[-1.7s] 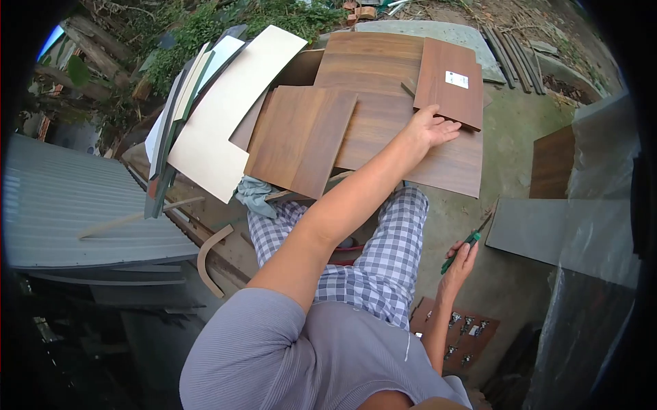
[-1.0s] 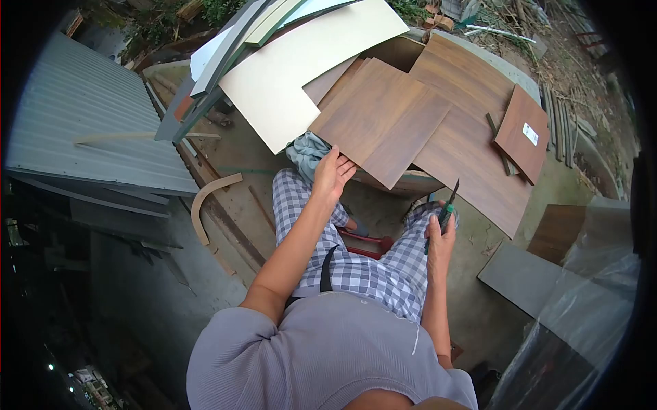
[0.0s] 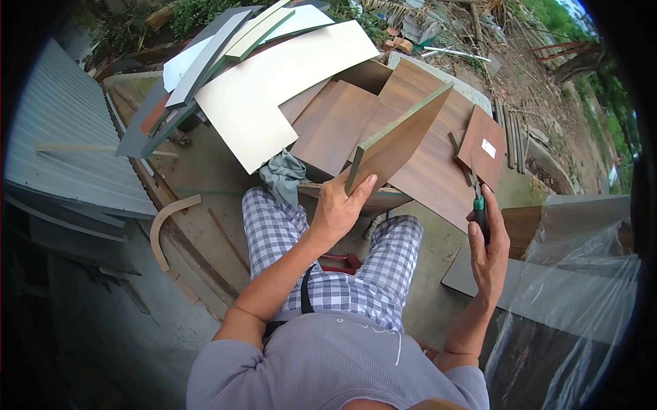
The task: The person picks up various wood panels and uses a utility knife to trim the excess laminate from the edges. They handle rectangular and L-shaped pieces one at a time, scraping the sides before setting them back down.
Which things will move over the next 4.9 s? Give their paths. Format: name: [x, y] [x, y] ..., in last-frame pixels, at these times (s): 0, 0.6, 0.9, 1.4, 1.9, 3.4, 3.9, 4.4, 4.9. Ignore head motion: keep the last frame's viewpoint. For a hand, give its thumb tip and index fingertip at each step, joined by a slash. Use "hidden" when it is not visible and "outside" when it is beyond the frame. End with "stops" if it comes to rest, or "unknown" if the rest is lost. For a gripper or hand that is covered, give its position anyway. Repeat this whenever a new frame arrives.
green and black utility knife: [479, 209] [437, 221] [466, 180] [483, 133] [450, 161] [448, 199] [481, 225] [528, 210] [498, 220]
square walnut panel: [398, 138] [424, 168] [418, 168] [402, 163] [387, 160] [432, 148] [450, 181] [483, 144] [477, 149]
left hand: [372, 177]/[368, 172] [382, 208]/[386, 182] [378, 211]/[382, 185] [366, 202]/[363, 195] [358, 195]/[353, 189] [467, 216]/[430, 153] [445, 175]/[466, 172] [471, 162]/[470, 143] [441, 182]/[445, 158]
right hand: [468, 222]/[484, 187] [441, 245]/[440, 199] [465, 199]/[467, 164] [485, 138]/[481, 125] [455, 158]/[445, 153] [421, 219]/[462, 181] [465, 235]/[491, 202] [515, 215]/[539, 195] [487, 238]/[515, 198]

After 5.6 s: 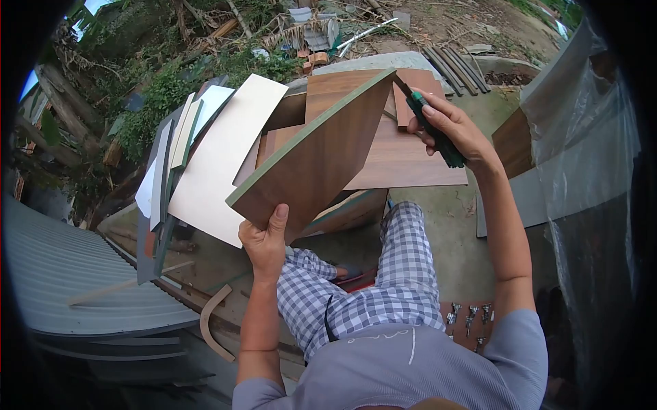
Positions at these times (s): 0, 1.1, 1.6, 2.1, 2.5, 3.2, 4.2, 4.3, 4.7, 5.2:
green and black utility knife: [425, 116] hidden hidden [445, 245] [375, 233] [383, 239] [331, 197] [340, 182] [371, 154] [377, 194]
square walnut panel: [318, 154] hidden hidden hidden [416, 104] stops
narrow rectangular walnut panel: [279, 141] [279, 141] [279, 141] [279, 141] [279, 141] [278, 177] [309, 192] [310, 193] [296, 209] [281, 194]

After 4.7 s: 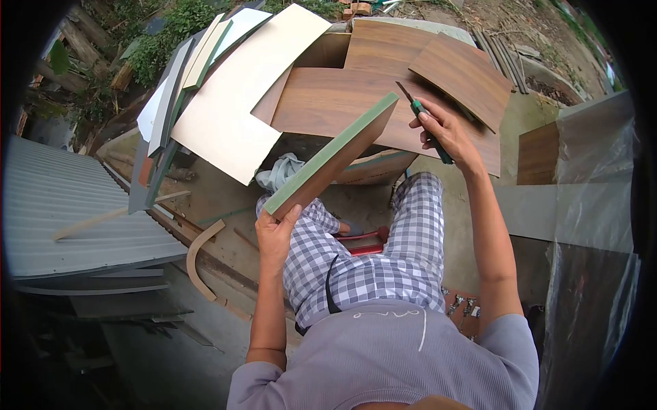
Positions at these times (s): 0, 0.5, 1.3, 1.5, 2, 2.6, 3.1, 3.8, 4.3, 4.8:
green and black utility knife: [423, 116] [414, 159] [414, 170] [440, 139] [451, 135] [458, 69] [435, 110] [521, 159] [493, 226] [486, 223]
narrow rectangular walnut panel: [334, 155] [319, 133] [365, 159] [362, 164] [343, 114] [406, 103] [435, 87] [411, 88] [463, 66] [461, 70]
left hand: [297, 206]/[290, 191] [281, 190]/[275, 171] [329, 187]/[334, 176] [323, 194]/[329, 183] [331, 106]/[322, 98] [409, 87]/[398, 73] [417, 106]/[407, 94] [399, 124]/[390, 120] [449, 48]/[442, 61] [452, 61]/[439, 64]
right hand: [422, 115]/[417, 102] [414, 154]/[408, 145] [409, 182]/[411, 158] [434, 149]/[442, 127] [444, 142]/[451, 116] [464, 85]/[457, 54] [449, 135]/[436, 95] [519, 161]/[524, 145] [492, 225]/[493, 211] [486, 221]/[485, 208]

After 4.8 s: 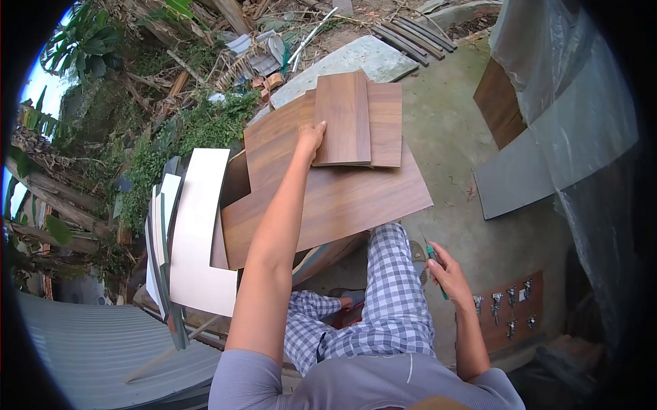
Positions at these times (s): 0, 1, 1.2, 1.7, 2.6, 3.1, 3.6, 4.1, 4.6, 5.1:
green and black utility knife: [434, 261] [425, 289] [418, 316] [400, 313] [400, 311] [402, 312] [416, 323] [429, 335] [429, 331] [441, 313]
left hand: [324, 121]/[321, 129] [320, 185]/[318, 176] [300, 216]/[305, 204] [313, 371]/[313, 380] unknown
right hand: [430, 263]/[430, 245] [421, 290]/[420, 274] [419, 307]/[413, 301] [395, 310]/[394, 301] [396, 307]/[394, 302] [398, 307]/[396, 299] [418, 335]/[420, 327] [419, 347]/[420, 336] [421, 354]/[423, 331] [431, 319]/[435, 306]

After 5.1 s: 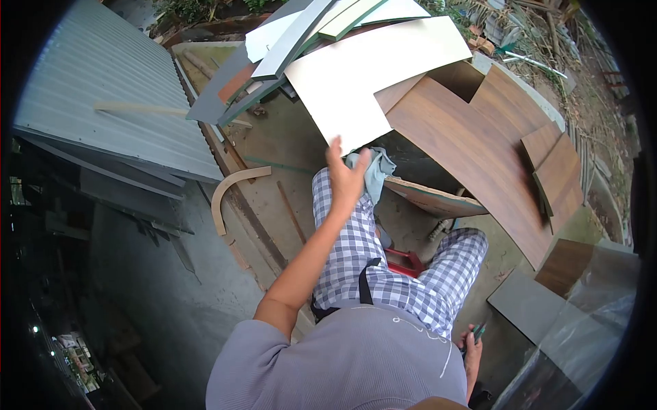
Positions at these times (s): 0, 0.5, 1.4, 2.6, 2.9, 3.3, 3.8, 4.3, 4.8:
green and black utility knife: [476, 334] [480, 310] [474, 312] [482, 288] [497, 279] [475, 236] [512, 189] [499, 201] [476, 208]
cream L-shaped panel: [364, 72] [365, 69] [379, 69] stops
long glossy grey-white panel: [293, 36] [293, 36] [293, 36] [407, 73] [452, 147] [485, 185] [472, 179] [460, 169] [443, 166]
left hand: [368, 160]/[346, 147] [323, 102]/[327, 100] [288, 110]/[295, 115] [281, 65]/[290, 54] [419, 140]/[411, 116] [447, 211]/[454, 178] [414, 205]/[410, 171] [391, 180]/[384, 156] [396, 167]/[382, 131]
right hand: [472, 333]/[471, 325] [481, 304]/[478, 297] [477, 306]/[474, 298] [480, 289]/[488, 277] [490, 288]/[503, 270] [474, 262]/[501, 226] [508, 200]/[518, 182] [504, 199]/[498, 189] [469, 224]/[484, 200]

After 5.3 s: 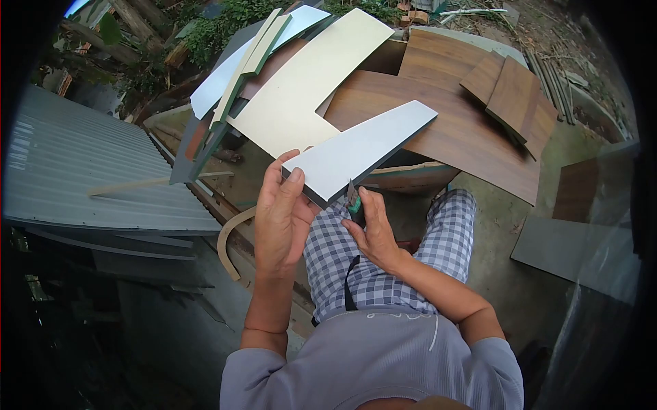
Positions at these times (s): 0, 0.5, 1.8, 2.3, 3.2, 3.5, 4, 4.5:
green and black utility knife: [355, 206] [392, 168] [501, 212] [515, 247] [513, 249] [499, 236] [482, 222] [469, 220]
long glossy grey-white panel: [361, 149] [372, 145] [510, 96] [547, 127] [540, 123] stops
left hand: [294, 171]/[300, 151] [301, 170]/[305, 153] [486, 119]/[484, 106] [539, 156]/[529, 140] [493, 162]/[478, 156] [267, 115]/[256, 114] [250, 74]/[243, 65] [237, 72]/[230, 66]
right hand: [345, 223]/[360, 188] [376, 187]/[399, 154] [492, 218]/[506, 205] [512, 247]/[522, 240] [512, 248]/[520, 237] [498, 235]/[506, 222] [475, 229]/[489, 211] [461, 228]/[476, 206]

